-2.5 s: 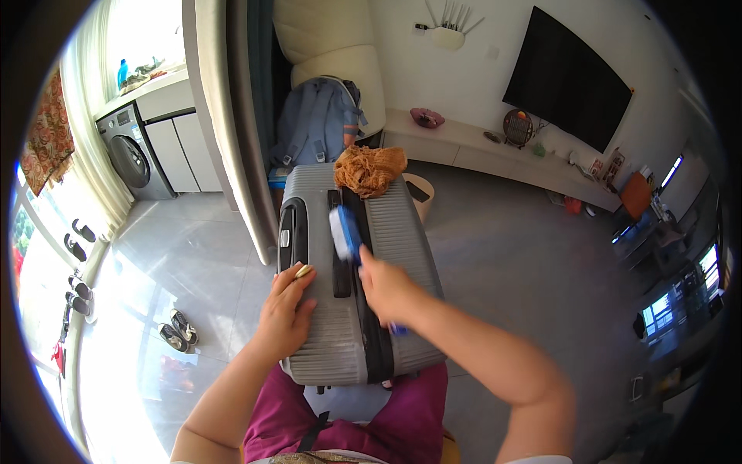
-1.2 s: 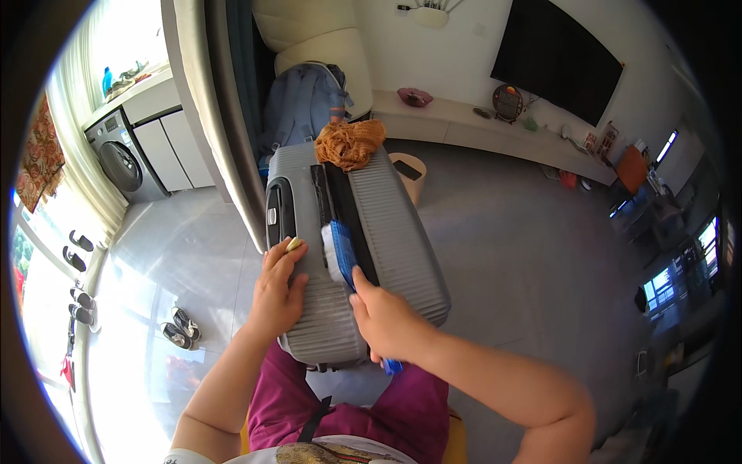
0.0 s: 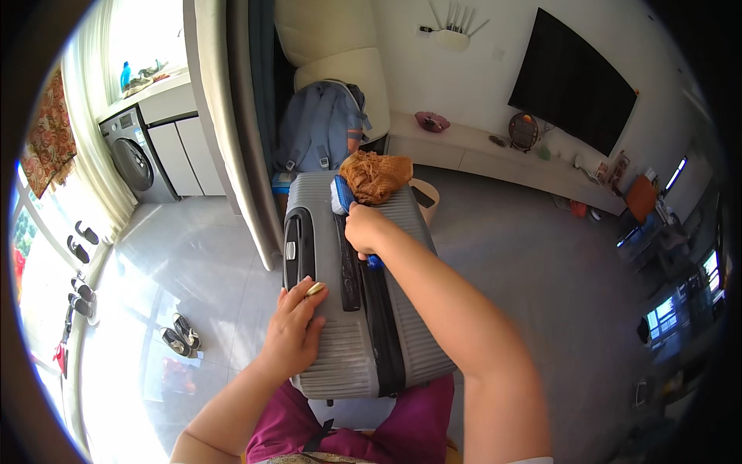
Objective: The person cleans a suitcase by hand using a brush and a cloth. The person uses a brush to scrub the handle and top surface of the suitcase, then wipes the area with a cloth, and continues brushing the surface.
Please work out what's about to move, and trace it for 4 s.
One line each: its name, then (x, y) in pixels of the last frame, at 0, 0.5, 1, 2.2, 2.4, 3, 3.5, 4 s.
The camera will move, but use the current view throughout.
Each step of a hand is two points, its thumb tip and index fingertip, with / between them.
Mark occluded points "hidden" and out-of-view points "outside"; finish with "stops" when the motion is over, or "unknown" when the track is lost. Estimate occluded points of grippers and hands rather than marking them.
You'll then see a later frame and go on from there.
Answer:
blue scrub brush with white bristles: (351, 216) (349, 275) (371, 358) (363, 300) (339, 332) (333, 267) (322, 286) (327, 301)
small pale yellow soap piece: (315, 288) (304, 290) (298, 291) (304, 282) (288, 273) (290, 270) (285, 264) hidden
left hand: (318, 321)/(325, 291) (310, 324)/(315, 292) (308, 323)/(311, 292) (309, 319)/(310, 285) (300, 315)/(292, 272) (296, 317)/(289, 270) (299, 304)/(302, 272) (351, 301)/(355, 291)
right hand: (349, 228)/(354, 215) (357, 289)/(357, 261) (380, 393)/(382, 351) (371, 323)/(374, 287) (346, 365)/(346, 325) (336, 296)/(343, 263) (311, 318)/(329, 279) (347, 295)/(342, 277)

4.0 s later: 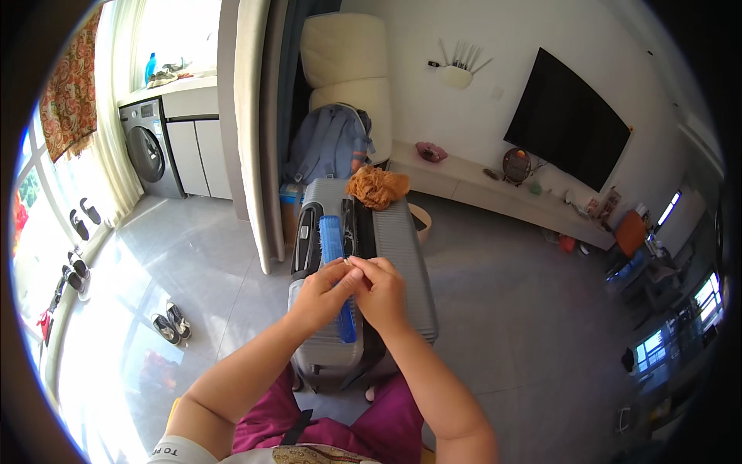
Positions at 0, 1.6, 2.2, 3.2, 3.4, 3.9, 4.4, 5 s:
blue scrub brush with white bristles: (337, 273) (306, 236) (324, 219) (331, 211) (336, 222) (335, 225) (330, 263) (336, 276)
gray ribbed hard-shell suitcase: (362, 278) (351, 268) (346, 265) (353, 264) (358, 264) (357, 262) (354, 266) (350, 268)
left hand: (358, 272)/(361, 269) (310, 254)/(303, 229) (325, 231)/(320, 213) (331, 216)/(331, 205) (333, 226)/(335, 217) (332, 233)/(332, 224) (323, 280)/(329, 254) (336, 305)/(333, 270)
right hand: (354, 273)/(351, 257) (379, 314)/(391, 300) (371, 318)/(382, 305) (374, 324)/(384, 311) stops

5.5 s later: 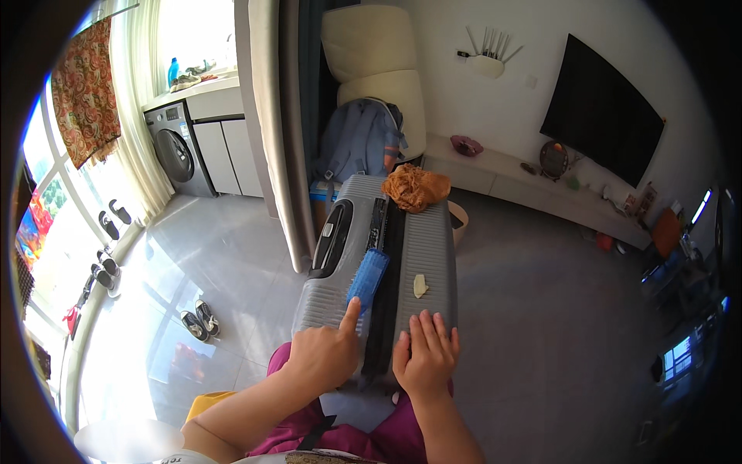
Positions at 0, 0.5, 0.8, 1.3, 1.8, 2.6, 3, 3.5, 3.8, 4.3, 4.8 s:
blue scrub brush with white bristles: (356, 302) (336, 312) (333, 233) (317, 264) (315, 254) (338, 259) (334, 254) (331, 276) (328, 267) (335, 279) (337, 277)
gray ribbed hard-shell suitcase: (378, 278) (378, 275) (370, 272) (375, 272) (382, 273) (402, 276) (396, 284) (392, 288) (392, 289) (388, 292) (371, 294)
left hand: (353, 333)/(350, 298) (331, 346)/(331, 309) (332, 254)/(333, 231) (304, 283)/(320, 257) (311, 269)/(320, 253) (330, 271)/(338, 256) (329, 272)/(337, 257) (319, 282)/(332, 269) (316, 279)/(332, 267) (318, 285)/(339, 276) (326, 283)/(344, 273)
right hand: (404, 335)/(414, 320) (408, 334)/(417, 320) (402, 334)/(411, 320) (410, 337)/(418, 322) (437, 331)/(438, 317) (392, 275)/(410, 261) (396, 287)/(410, 268) (403, 288)/(407, 275) (401, 293)/(408, 272) (403, 307)/(404, 277) (401, 314)/(392, 286)

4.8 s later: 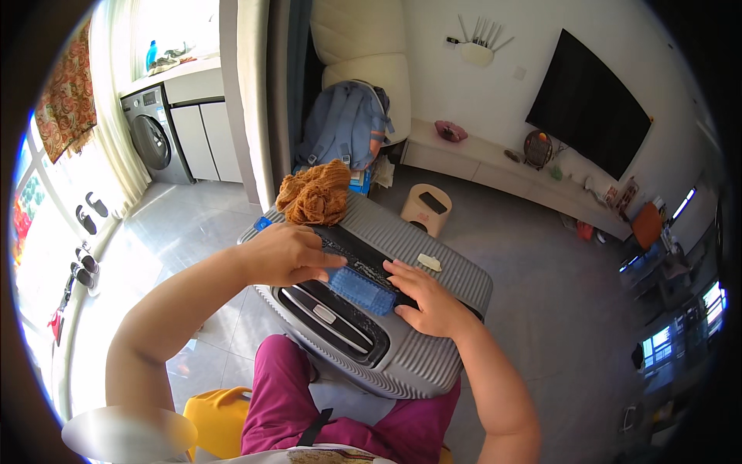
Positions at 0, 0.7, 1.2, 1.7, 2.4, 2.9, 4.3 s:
blue scrub brush with white bristles: (335, 275) (320, 262) (333, 269) (317, 259) (343, 294) (307, 261) (298, 262)
left hand: (324, 282)/(342, 270) (325, 272)/(293, 261) (328, 272)/(300, 262) (318, 264)/(289, 253) (338, 295)/(312, 281) (315, 266)/(279, 263) (308, 272)/(271, 270)

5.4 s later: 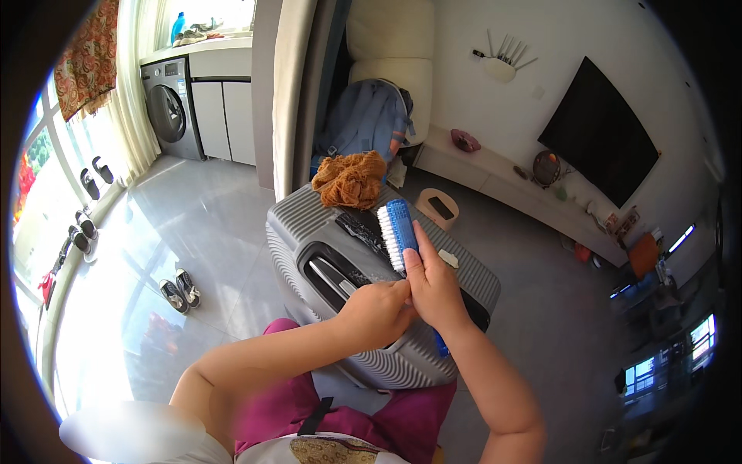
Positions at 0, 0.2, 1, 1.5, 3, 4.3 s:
blue scrub brush with white bristles: (410, 262) (404, 280) (402, 294) (470, 336) (416, 313) (410, 321)
gray ribbed hard-shell suitcase: (378, 283) (373, 280) (363, 272) (373, 278) (363, 263) (369, 263)
left hand: (412, 316)/(412, 299) (382, 308)/(381, 292) (358, 306)/(348, 277) (346, 293)/(337, 266) (367, 292)/(372, 273) (368, 302)/(375, 282)
right hand: (407, 254)/(420, 223) (404, 290)/(406, 247) (397, 306)/(400, 271) (456, 347)/(463, 314) (411, 327)/(412, 292) (409, 331)/(413, 296)

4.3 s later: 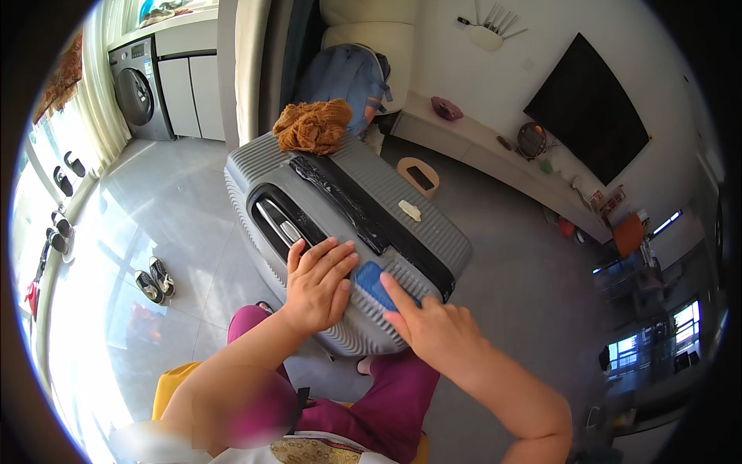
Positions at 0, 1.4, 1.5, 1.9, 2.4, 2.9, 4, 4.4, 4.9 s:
blue scrub brush with white bristles: (397, 303) (428, 317) (436, 316) (401, 344) (408, 307) (395, 328) (418, 302) (432, 302) (426, 315)
gray ribbed hard-shell suitcase: (345, 234) (361, 243) (361, 242) (372, 246) (371, 238) (363, 237) (333, 221) (335, 217) (350, 217)
left hand: (346, 282)/(353, 257) (336, 271)/(346, 251) (334, 270)/(345, 250) (337, 263)/(341, 241) (341, 249)/(343, 229) (343, 251)/(345, 231) (348, 231)/(347, 206) (353, 232)/(353, 209) (357, 231)/(355, 207)
right hand: (396, 315)/(399, 273) (414, 327)/(440, 295) (419, 320)/(447, 291) (385, 344)/(415, 323) (405, 301)/(425, 285) (398, 317)/(415, 297) (406, 313)/(404, 284) (418, 311)/(420, 283) (417, 317)/(436, 296)

